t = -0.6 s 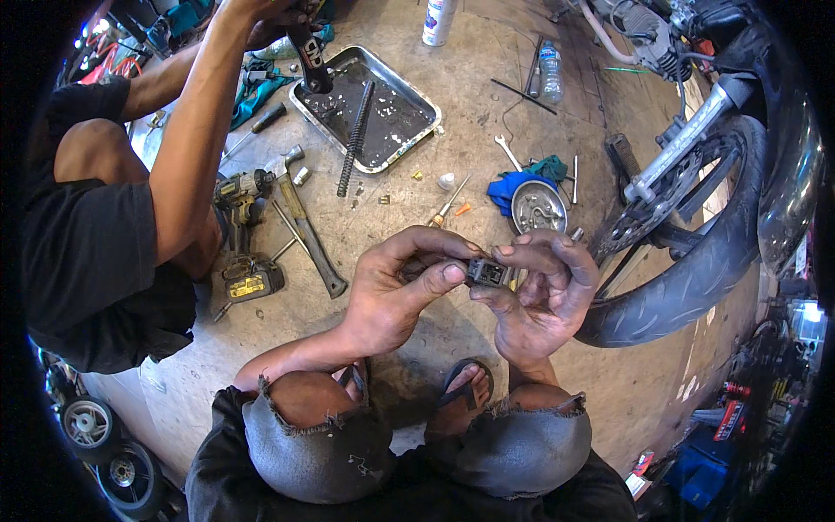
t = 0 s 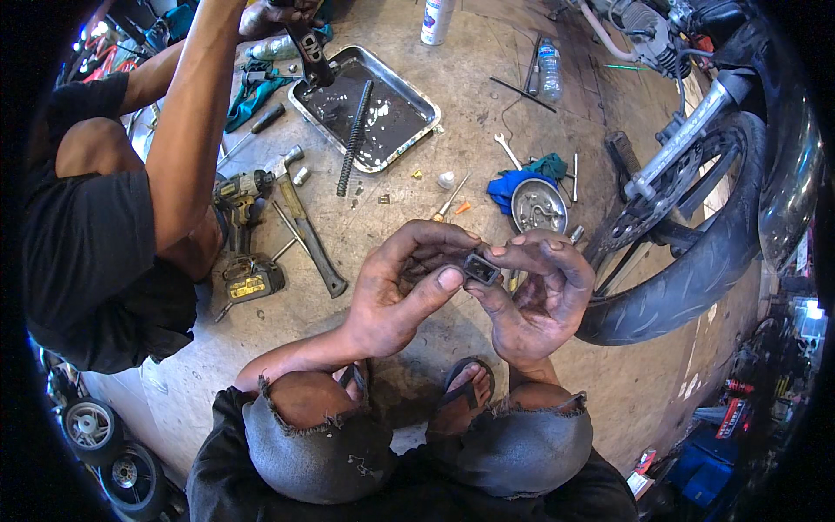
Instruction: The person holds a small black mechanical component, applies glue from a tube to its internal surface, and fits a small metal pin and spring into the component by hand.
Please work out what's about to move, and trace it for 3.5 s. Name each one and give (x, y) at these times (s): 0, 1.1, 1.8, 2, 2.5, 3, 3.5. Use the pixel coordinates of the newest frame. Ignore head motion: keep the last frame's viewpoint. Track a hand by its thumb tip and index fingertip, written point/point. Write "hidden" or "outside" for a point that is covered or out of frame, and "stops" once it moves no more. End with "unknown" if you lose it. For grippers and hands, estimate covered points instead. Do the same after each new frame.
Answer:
small black switch housing: (480, 269) (479, 281) (468, 286) (464, 288) (465, 265) (380, 244) (373, 234)
left hand: (455, 274)/(462, 238) (470, 310)/(466, 273) (466, 313)/(446, 285) (463, 313)/(441, 286) (462, 295)/(440, 254) (388, 254)/(381, 229) (379, 246)/(367, 219)
right hand: (461, 292)/(546, 238) (477, 298)/(548, 264) (463, 309)/(483, 293) (461, 309)/(479, 294) (478, 276)/(492, 261) (469, 204)/(470, 193) (412, 185)/(416, 179)

